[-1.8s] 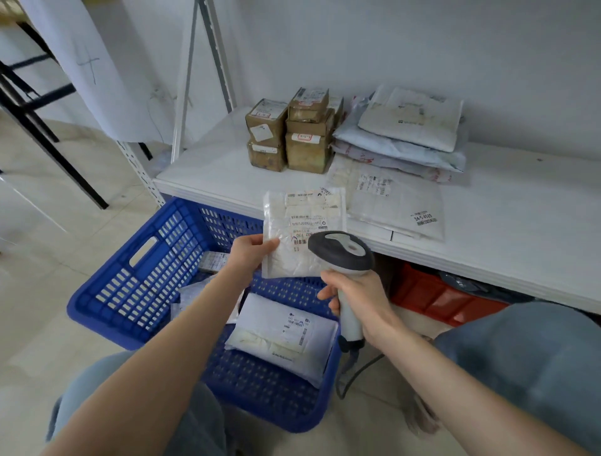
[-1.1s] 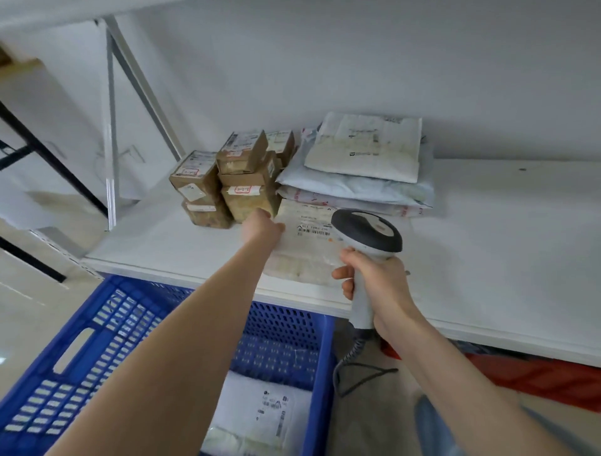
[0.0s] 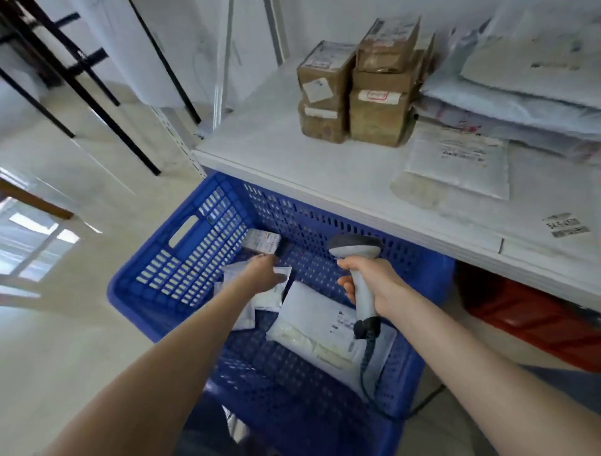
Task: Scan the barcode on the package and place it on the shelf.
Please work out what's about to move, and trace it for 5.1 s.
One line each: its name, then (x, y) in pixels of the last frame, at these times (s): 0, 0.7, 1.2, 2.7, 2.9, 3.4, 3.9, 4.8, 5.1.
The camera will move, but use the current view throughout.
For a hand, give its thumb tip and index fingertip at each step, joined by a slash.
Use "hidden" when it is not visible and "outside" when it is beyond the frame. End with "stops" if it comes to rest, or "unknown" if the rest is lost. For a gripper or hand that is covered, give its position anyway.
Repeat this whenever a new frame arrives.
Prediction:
gray and black barcode scanner: (360, 271) (347, 303) (367, 290) outside outside outside outside outside outside
large white mailer with yellowish tape: (331, 337) (318, 328) (308, 320) (384, 291) (387, 290) outside outside outside outside
left hand: (284, 276)/(274, 258) (296, 313)/(274, 315) (274, 307)/(265, 316) (285, 295)/(294, 300) (287, 294)/(297, 297) (497, 223)/(498, 224) outside outside outside
right hand: (335, 264)/(338, 269) (331, 298)/(333, 302) (343, 279)/(346, 286) outside (523, 455)/outside outside outside outside outside

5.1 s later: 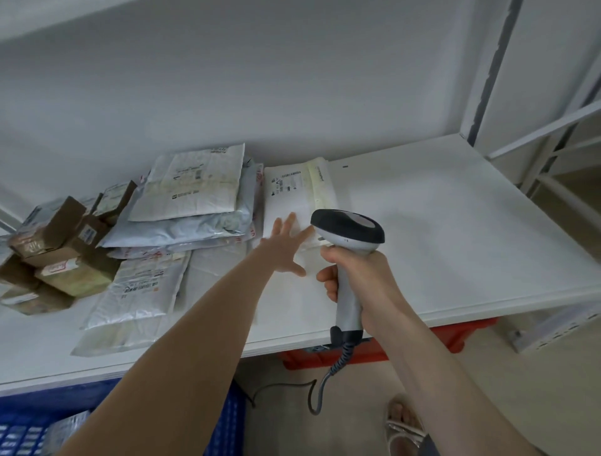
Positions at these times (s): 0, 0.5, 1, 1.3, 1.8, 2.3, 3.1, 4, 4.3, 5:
gray and black barcode scanner: (349, 256) (303, 284) outside outside outside outside outside outside outside outside
small white pouch marked 7009: outside outside outside outside outside outside outside outside outside (52, 445)
left hand: (303, 274)/(309, 224) (262, 302)/(262, 264) outside outside outside outside outside outside outside outside
right hand: (319, 253)/(319, 258) (275, 283)/(276, 289) outside outside outside outside outside outside outside outside

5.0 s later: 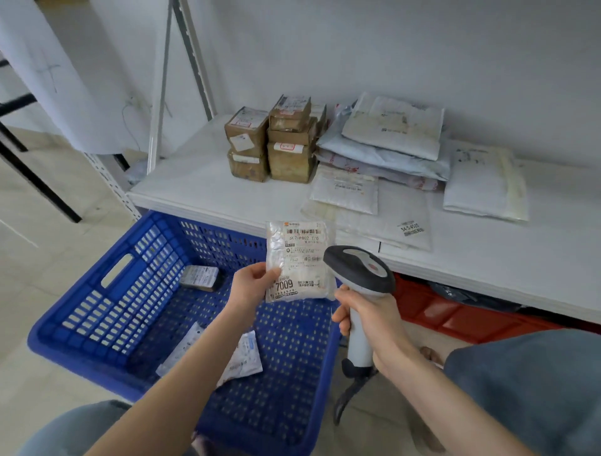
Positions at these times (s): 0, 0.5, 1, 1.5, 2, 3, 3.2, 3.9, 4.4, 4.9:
gray and black barcode scanner: (360, 295) (411, 222) (403, 214) (405, 218) (282, 279) (297, 294) (321, 274) (344, 279) (337, 294) (353, 306)
small white pouch marked 7009: (300, 260) (340, 186) (344, 179) stops
small white pouch with blue logo: (241, 358) (241, 358) (241, 358) (241, 358) (241, 358) (266, 310) (265, 276) (286, 280) (293, 303) (300, 297)
left hand: (278, 271)/(281, 271) (323, 178)/(312, 176) (352, 204)/(356, 184) (346, 210)/(349, 171) (236, 301)/(220, 288) (248, 323)/(247, 328) (240, 286)/(241, 286) (274, 296)/(278, 293) (279, 302)/(286, 304) (273, 293)/(280, 295)
right hand: (335, 293)/(334, 303) (388, 218)/(390, 223) (382, 208)/(383, 213) (384, 213)/(386, 216) (263, 275)/(264, 278) (281, 290)/(282, 294) (301, 272)/(305, 272) (319, 282)/(328, 284) (315, 296)/(322, 296) (328, 305)/(335, 302)

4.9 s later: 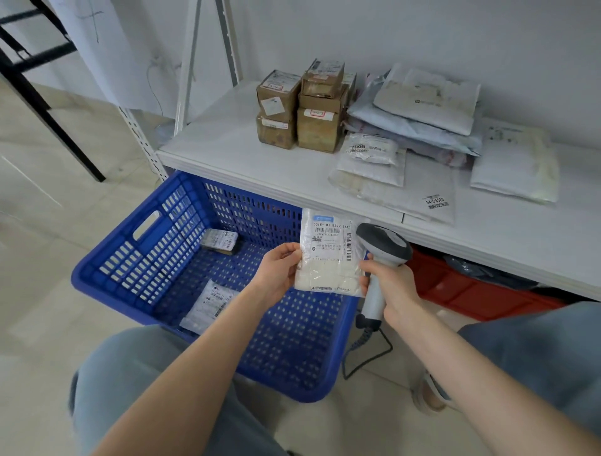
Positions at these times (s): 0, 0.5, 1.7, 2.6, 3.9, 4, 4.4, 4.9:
gray and black barcode scanner: (380, 265) (375, 287) (387, 277) (541, 191) (288, 248) (276, 257) (275, 281) (294, 257)
small white pouch with blue logo: (332, 252) (325, 254) (338, 244) (425, 177) stops
small white pouch with black logo: (209, 307) (209, 307) (209, 307) (209, 307) (209, 307) (209, 307) (218, 307) (257, 275)
left hand: (301, 251)/(308, 253) (306, 258)/(307, 256) (323, 245)/(328, 248) (442, 193)/(452, 169) (227, 273)/(217, 257) (219, 285)/(206, 271) (221, 309)/(191, 292) (243, 276)/(238, 279)
right hand: (356, 263)/(363, 261) (352, 283)/(352, 296) (362, 275)/(362, 286) (516, 180)/(516, 183) (270, 243)/(271, 247) (259, 253)/(261, 257) (261, 280)/(261, 282) (278, 254)/(279, 257)

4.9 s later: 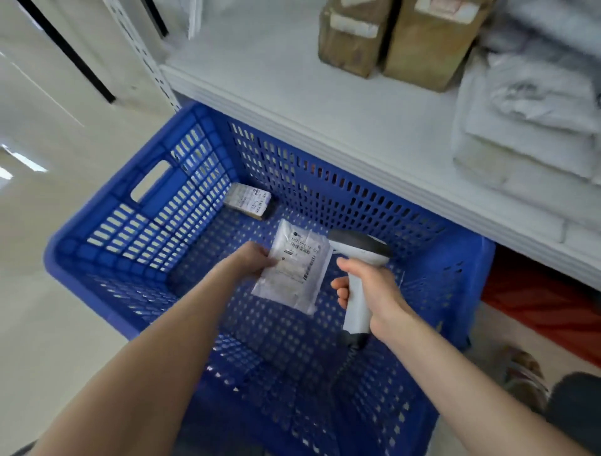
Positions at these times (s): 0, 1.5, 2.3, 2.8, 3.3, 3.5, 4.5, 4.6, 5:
gray and black barcode scanner: (360, 273) (547, 442) outside outside outside outside (410, 210) (361, 218) (316, 241)
small white pouch with black logo: (294, 266) (407, 265) (464, 250) (555, 251) outside outside outside stops
left hand: (275, 265)/(269, 269) (371, 273)/(374, 275) (430, 260)/(433, 264) (521, 262)/(532, 273) outside outside (318, 238)/(315, 239) (285, 240)/(275, 230) (252, 217)/(244, 191)
right hand: (334, 263)/(335, 269) (474, 410)/outside (593, 416)/outside outside outside outside (381, 203)/(387, 212) (336, 212)/(340, 219) (300, 238)/(301, 242)

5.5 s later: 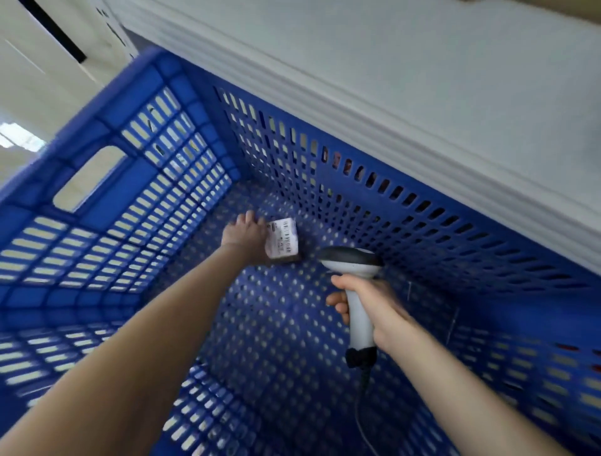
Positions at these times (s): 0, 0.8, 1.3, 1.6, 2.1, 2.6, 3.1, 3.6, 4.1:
gray and black barcode scanner: (354, 290) hidden hidden hidden hidden hidden hidden hidden outside
small flat box with white label: (272, 240) outside hidden hidden hidden hidden hidden hidden hidden
left hand: (275, 260)/(257, 221) outside unknown

